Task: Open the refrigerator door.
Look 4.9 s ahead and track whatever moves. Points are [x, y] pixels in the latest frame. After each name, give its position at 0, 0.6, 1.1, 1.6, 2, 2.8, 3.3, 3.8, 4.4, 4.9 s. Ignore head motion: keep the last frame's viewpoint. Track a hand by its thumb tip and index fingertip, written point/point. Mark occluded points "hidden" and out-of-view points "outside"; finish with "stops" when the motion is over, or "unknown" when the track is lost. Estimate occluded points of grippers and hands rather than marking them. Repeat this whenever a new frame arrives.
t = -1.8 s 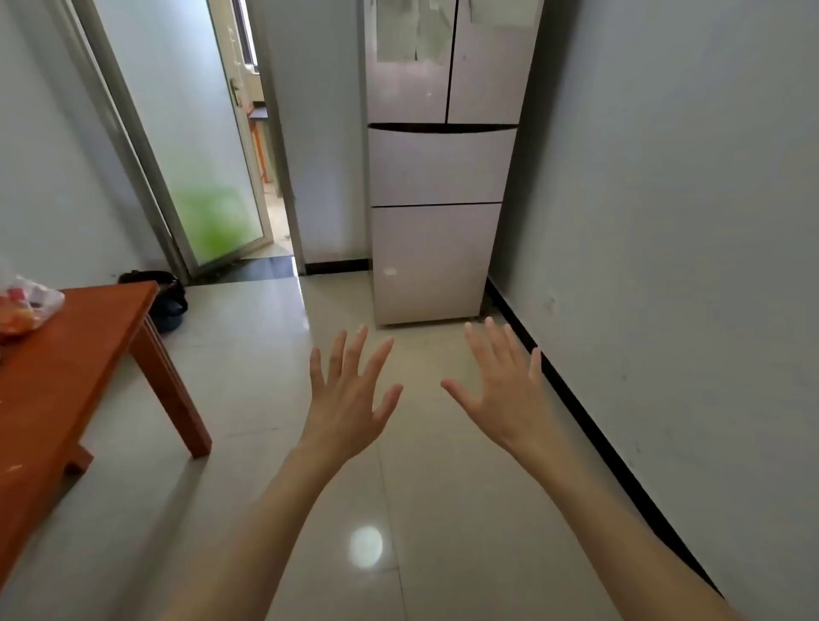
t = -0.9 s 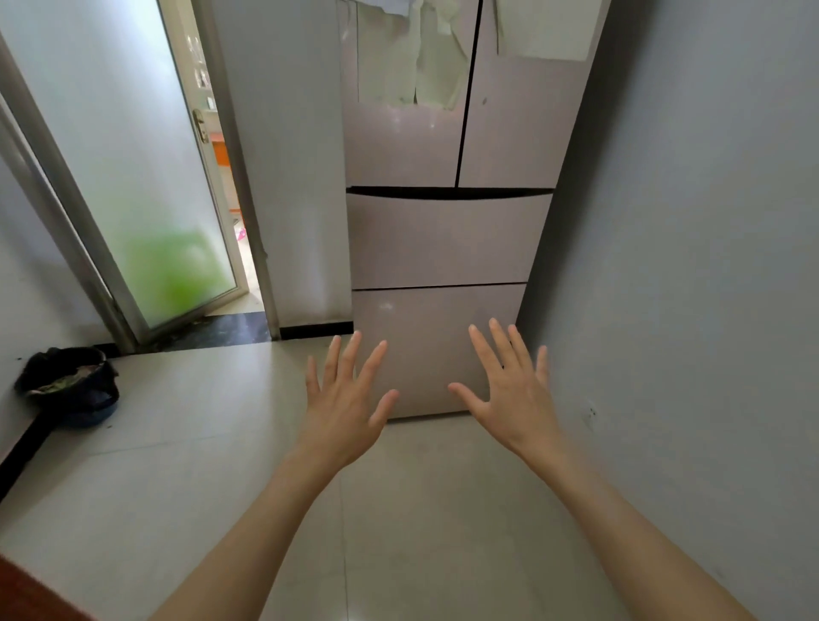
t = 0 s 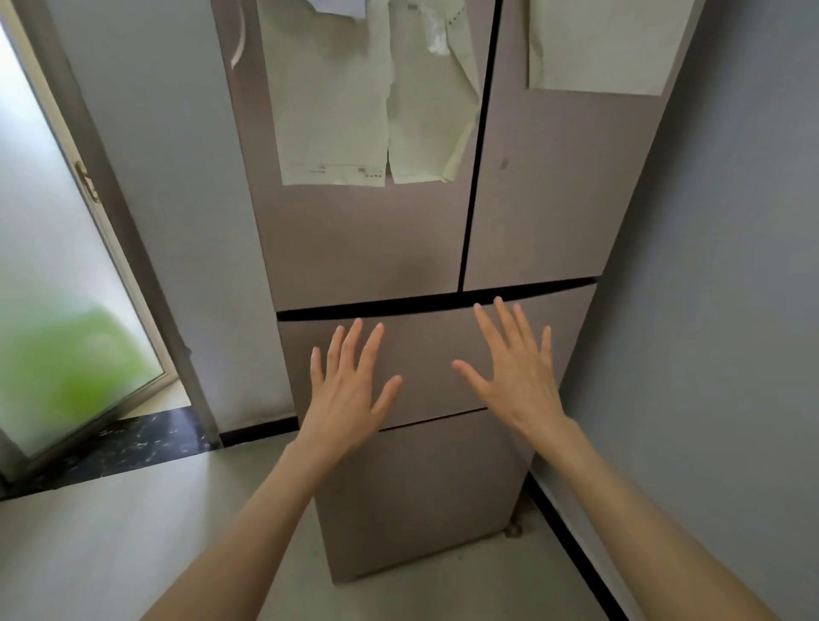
left refrigerator door: [365, 151] [365, 151] [350, 167] [342, 160] [348, 170] [341, 166] [225, 164] [188, 150] [162, 143] [128, 168]
left hand: [397, 376]/[375, 321] [406, 272]/[401, 301] [402, 267]/[405, 290] [402, 269]/[406, 295] [399, 290]/[406, 313] [366, 337]/[359, 327] [370, 344]/[301, 290] [241, 370]/[104, 314] [115, 362]/[26, 310] [365, 261]/[347, 190]
right hand: [456, 357]/[481, 297] [476, 276]/[490, 229] [471, 278]/[486, 234] [473, 280]/[487, 235] [471, 258]/[474, 235] [451, 307]/[475, 270] [403, 358]/[381, 318] [314, 336]/[284, 293] [240, 351]/[211, 295] [431, 261]/[433, 209]

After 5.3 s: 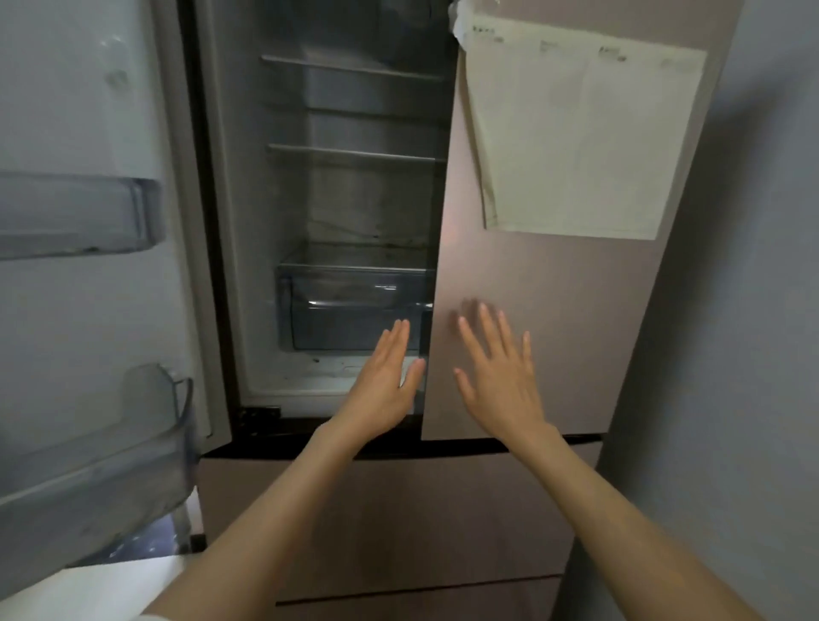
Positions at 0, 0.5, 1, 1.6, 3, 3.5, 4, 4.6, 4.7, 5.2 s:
right refrigerator door: [563, 224] [556, 239] [561, 275] [723, 299] [622, 321] stops
clear plastic refrigerator drawer: [356, 309] [356, 309] [356, 309] [356, 309] [356, 309] [356, 309] [398, 314] [405, 320] [408, 326] [411, 335]
left hand: [422, 357]/[406, 317] [429, 362]/[431, 313] [460, 416]/[492, 367] [633, 421]/[631, 340] [582, 434]/[580, 375] [404, 326]/[396, 294] [374, 295]/[370, 270] [379, 293]/[368, 280] [379, 294]/[368, 282] [381, 300]/[368, 289]
right hand: [455, 365]/[463, 311] [454, 370]/[475, 320] [474, 416]/[535, 361] [729, 505]/[754, 440] [657, 432]/[653, 382] [480, 321]/[487, 288] [470, 297]/[479, 272] [480, 290]/[491, 281] [485, 292]/[496, 284] [497, 303]/[507, 290]

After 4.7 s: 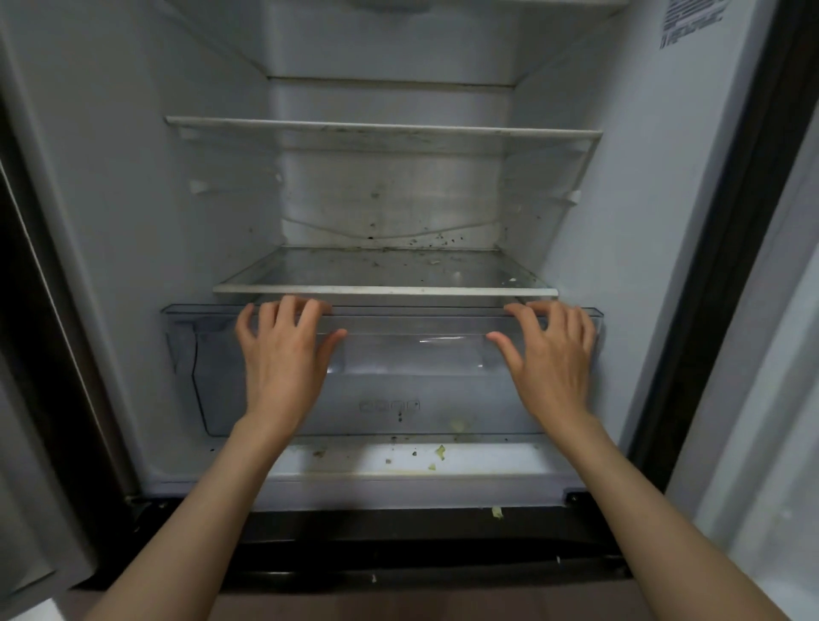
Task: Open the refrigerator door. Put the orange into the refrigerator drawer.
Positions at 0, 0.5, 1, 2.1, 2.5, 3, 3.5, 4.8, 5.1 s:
clear plastic refrigerator drawer: [384, 374] [379, 397] [389, 406] [389, 406] hidden hidden hidden hidden hidden
left hand: [336, 332]/[319, 315] [327, 349]/[308, 330] [323, 392]/[309, 335] unknown
right hand: [496, 326]/[515, 311] [512, 350]/[531, 327] [509, 389]/[527, 334] unknown

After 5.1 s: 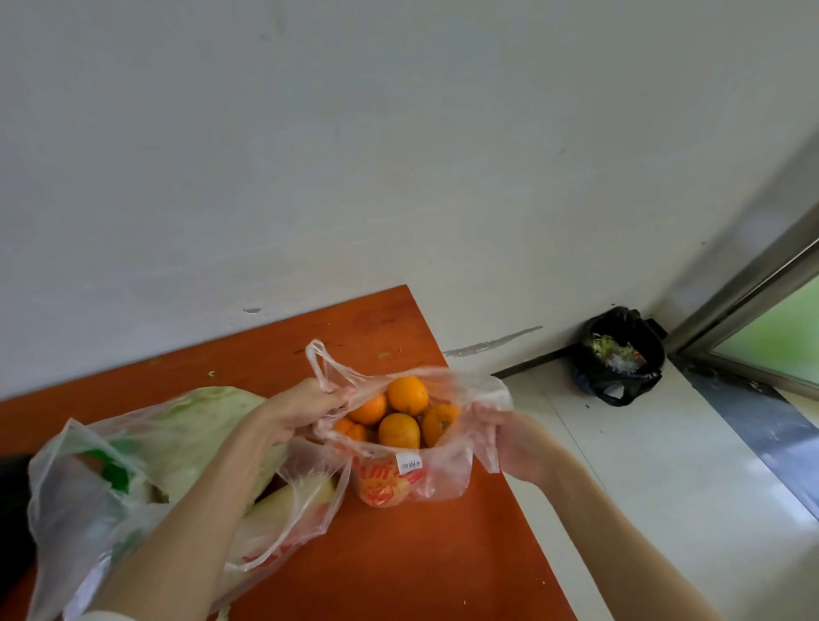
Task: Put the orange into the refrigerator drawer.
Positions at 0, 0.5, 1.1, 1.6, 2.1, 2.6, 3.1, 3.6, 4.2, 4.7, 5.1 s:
orange: [399, 431] [399, 431] [399, 431] [399, 431] [399, 431] [426, 433] [428, 439] outside hidden hidden hidden
orange: [442, 423] [442, 423] [442, 423] [442, 423] [449, 419] [445, 422] [488, 441] outside hidden hidden hidden
left hand: [356, 393]/[351, 410] [324, 371]/[308, 383] [356, 421]/[360, 404] [414, 437]/[424, 412] [402, 464]/[404, 425] [419, 453]/[429, 414] [446, 445]/[434, 396] outside/[707, 589] unknown
right hand: [467, 406]/[455, 422] [492, 424]/[488, 427] [496, 428]/[489, 428] [432, 433]/[437, 415] [449, 429]/[450, 401] [440, 441]/[435, 388] [463, 458]/[488, 399] outside unknown

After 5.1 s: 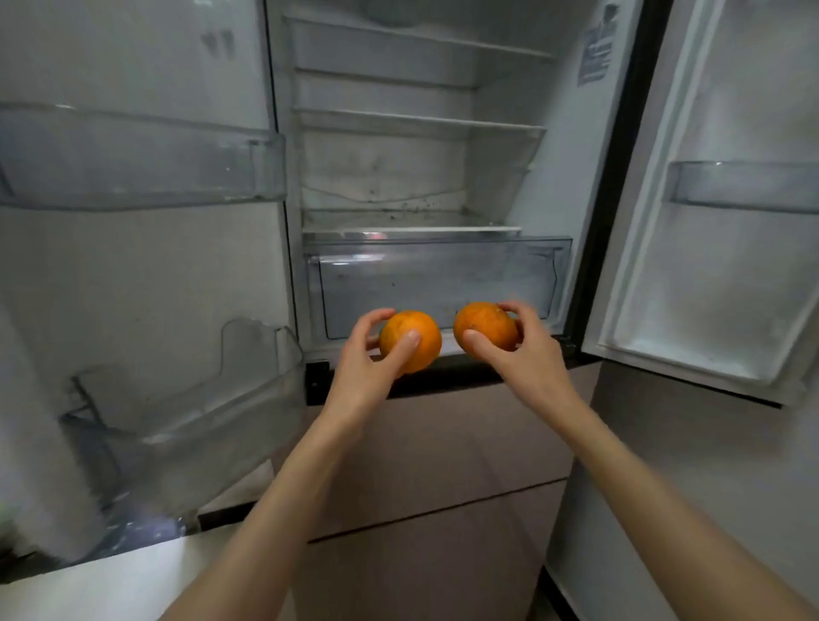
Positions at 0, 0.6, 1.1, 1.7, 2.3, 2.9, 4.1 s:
orange: [411, 341] [372, 223] [365, 261] [342, 305] stops
orange: [485, 330] [424, 217] [405, 308] stops
left hand: [415, 332]/[396, 306] [392, 217]/[375, 199] [395, 235]/[385, 247] [381, 241]/[373, 234] [326, 533]/[297, 476] unknown
right hand: [464, 332]/[491, 297] [409, 210]/[415, 203] [398, 236]/[410, 257] [407, 235]/[400, 230] [351, 502]/[331, 432] unknown

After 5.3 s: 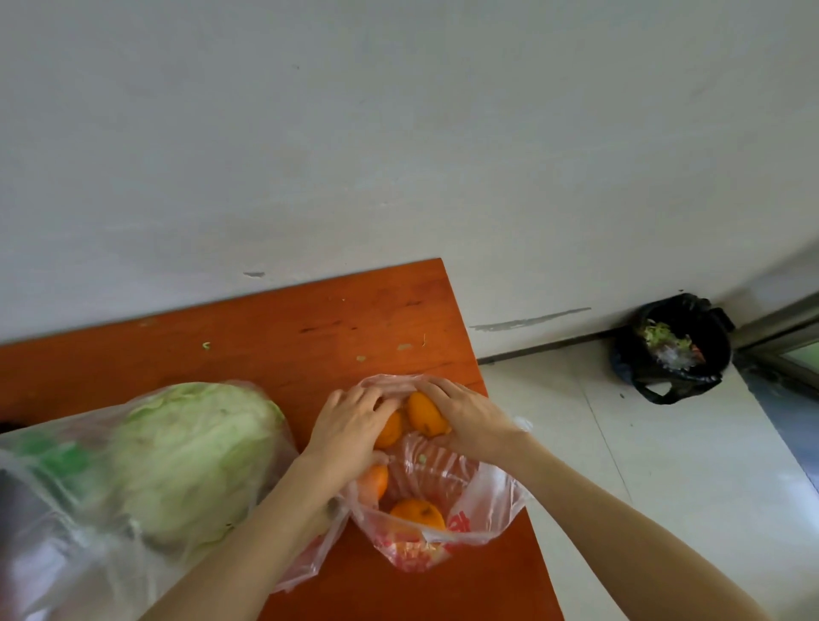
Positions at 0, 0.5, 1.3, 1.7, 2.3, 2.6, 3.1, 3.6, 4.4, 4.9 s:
orange: [386, 428] [392, 413] outside hidden hidden hidden hidden hidden hidden hidden
orange: [427, 412] [457, 410] outside hidden hidden hidden hidden hidden hidden hidden
left hand: [393, 446]/[403, 389] [412, 437]/[400, 372] outside unknown
right hand: [425, 435]/[412, 373] [435, 442]/[457, 368] outside unknown

